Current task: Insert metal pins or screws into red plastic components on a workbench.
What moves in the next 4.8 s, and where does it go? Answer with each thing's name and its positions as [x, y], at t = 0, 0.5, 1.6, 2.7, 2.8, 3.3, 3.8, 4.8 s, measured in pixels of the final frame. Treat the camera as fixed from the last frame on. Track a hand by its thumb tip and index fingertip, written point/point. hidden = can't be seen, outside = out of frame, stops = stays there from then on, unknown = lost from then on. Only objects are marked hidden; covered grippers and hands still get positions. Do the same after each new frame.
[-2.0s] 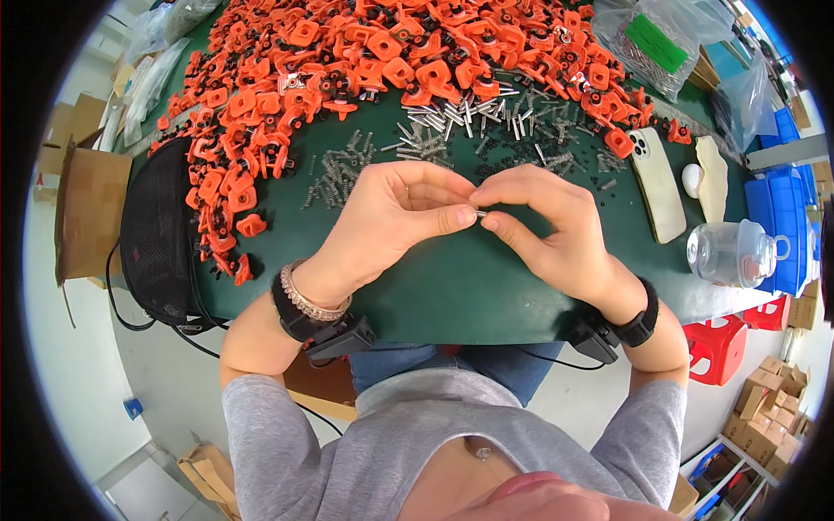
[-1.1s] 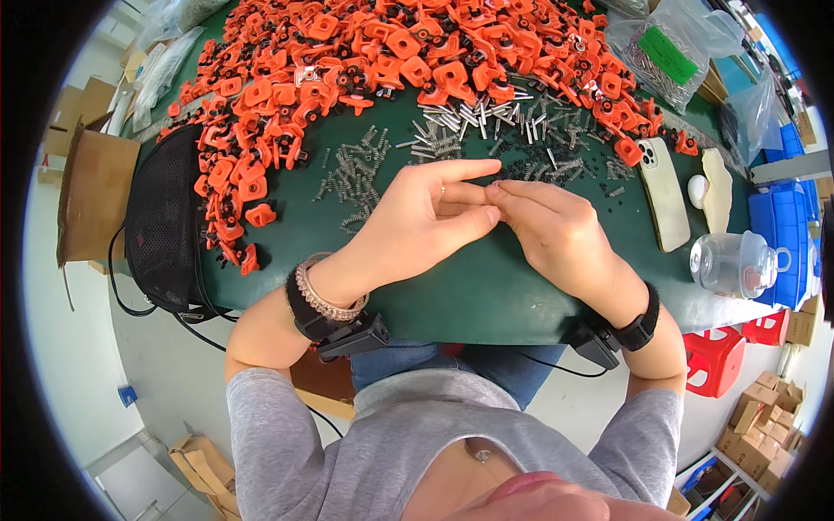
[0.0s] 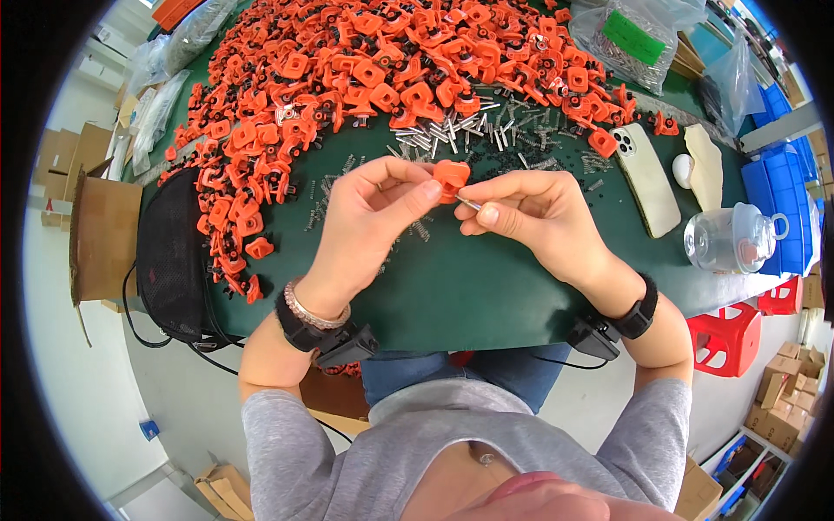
red plastic component with black knob: [450, 180] [449, 179] [472, 192] [512, 165] [511, 164] [512, 189] [505, 205] [502, 200]
left hand: [433, 186]/[437, 179] [443, 201]/[436, 179] [458, 216]/[460, 193] [462, 185]/[452, 179] [461, 188]/[451, 180] [462, 174]/[455, 187] [472, 190]/[478, 208] [471, 184]/[477, 181]
right hand: [483, 212]/[463, 193] [493, 202]/[469, 183] [477, 201]/[470, 172] [519, 162]/[503, 145] [520, 161]/[503, 144] [528, 186]/[505, 165] [524, 211]/[497, 187] [513, 204]/[494, 182]

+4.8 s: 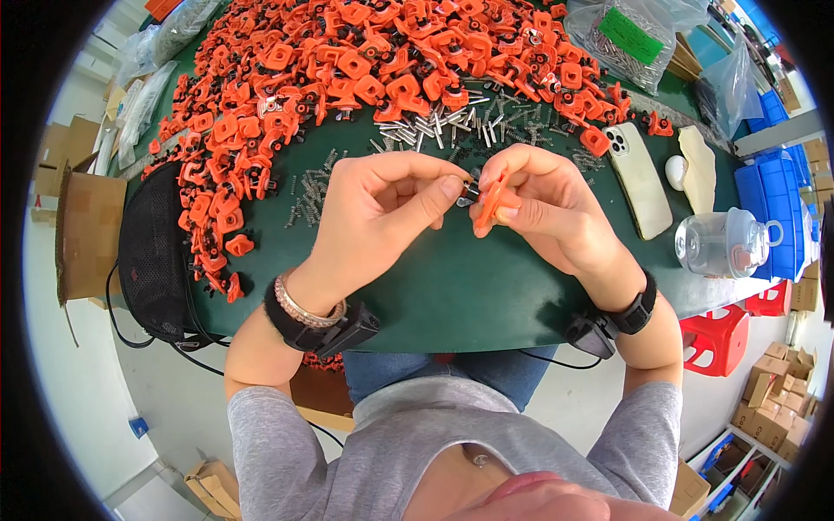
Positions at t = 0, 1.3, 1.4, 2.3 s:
red plastic component with black knob: [489, 202] [478, 232] [478, 234] [474, 277]
left hand: [456, 183]/[463, 179] [448, 216]/[447, 201] [447, 218]/[447, 204] [445, 265]/[446, 249]
right hand: [500, 205]/[480, 181] [485, 240]/[474, 225] [485, 242]/[474, 227] [483, 284]/[471, 278]

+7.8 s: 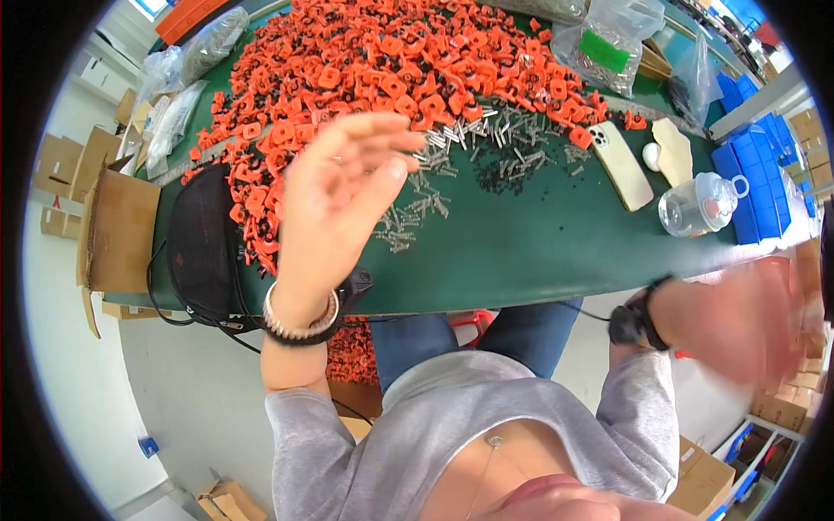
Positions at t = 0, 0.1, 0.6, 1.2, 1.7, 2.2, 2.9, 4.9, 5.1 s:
small metal pin: hidden hidden hidden [502, 124] [480, 143] [478, 149] [478, 148] [477, 153] [478, 157]
left hand: [400, 173]/[397, 127] [393, 175]/[397, 149] [397, 143]/[398, 134] [425, 173]/[421, 167] [457, 175]/[448, 172] [456, 165]/[446, 163] [465, 164]/[459, 158] [462, 150]/[472, 152] [464, 152]/[472, 152]

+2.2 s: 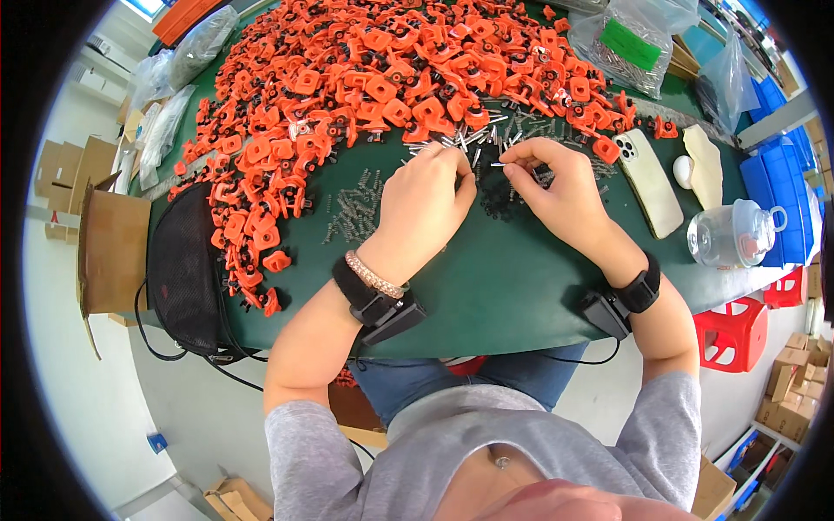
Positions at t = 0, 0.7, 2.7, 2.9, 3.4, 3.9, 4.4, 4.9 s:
small metal pin: [499, 164] [499, 163] [497, 174] [499, 180] [492, 194] [490, 196] [488, 197] [484, 203]
left hand: [471, 181]/[459, 178] [482, 180]/[475, 172] [479, 171]/[491, 173] [482, 174]/[492, 172] [486, 179]/[493, 176] [491, 193]/[485, 166] [406, 139]/[397, 121] [416, 134]/[412, 118]
right hand: [513, 169]/[512, 159] [513, 167]/[510, 155] [517, 180]/[510, 169] [507, 196]/[506, 180] [500, 204]/[487, 174] [499, 205]/[491, 180] [496, 210]/[492, 197] [490, 217]/[487, 200]

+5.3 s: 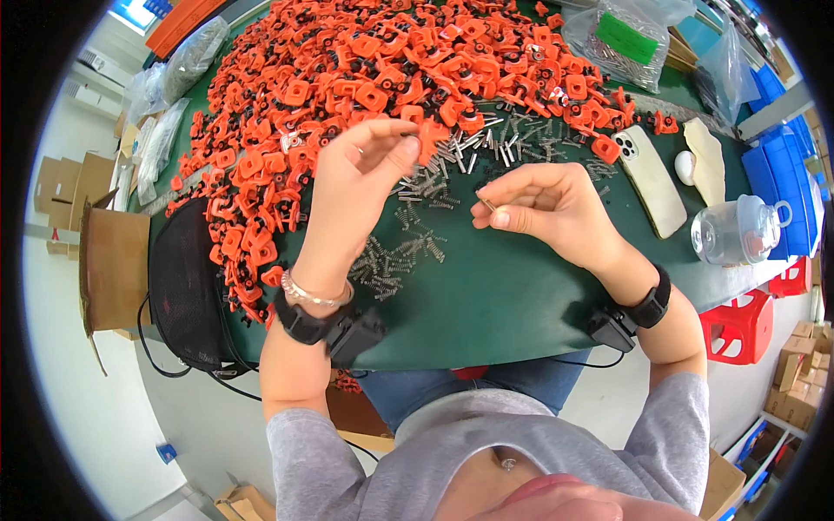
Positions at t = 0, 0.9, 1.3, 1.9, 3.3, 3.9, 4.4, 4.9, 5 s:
red plastic component with black knob: [429, 139] [486, 178] [489, 178] [519, 171] [509, 190] [508, 188] [385, 316] hidden hidden
left hand: [415, 143]/[415, 133] [473, 186]/[478, 166] [474, 186]/[479, 171] [459, 184]/[458, 168] [474, 178]/[486, 181] [482, 192]/[479, 176] [392, 321]/[374, 292] [311, 368]/[303, 380] [314, 363]/[307, 376]
right hand: [496, 216]/[482, 198] [505, 195]/[496, 180] [507, 188]/[500, 176] [530, 173]/[516, 160] [527, 188]/[509, 175] [525, 189]/[504, 174] [502, 233]/[471, 208] [496, 210]/[479, 207] [500, 203]/[483, 200]

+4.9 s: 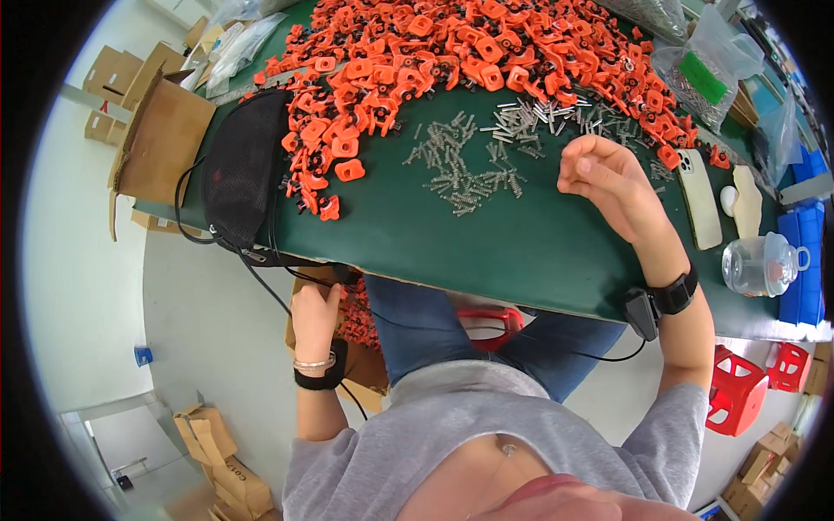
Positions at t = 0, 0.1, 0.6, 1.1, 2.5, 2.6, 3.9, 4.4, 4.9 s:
left hand: [339, 286]/[325, 296] [344, 281]/[331, 294] [397, 194]/[391, 200] [418, 129]/[413, 129] [547, 156]/[553, 154] [548, 156]/[555, 154] [560, 188]/[557, 170] [540, 150]/[539, 129] [528, 89]/[506, 104]
right hand: [583, 161]/[568, 157] [586, 157]/[572, 153] [585, 154]/[572, 152] [588, 143]/[579, 140] [587, 165]/[579, 157] [588, 163]/[580, 156] [560, 198]/[555, 161] [576, 175]/[566, 153] [568, 162]/[561, 148]

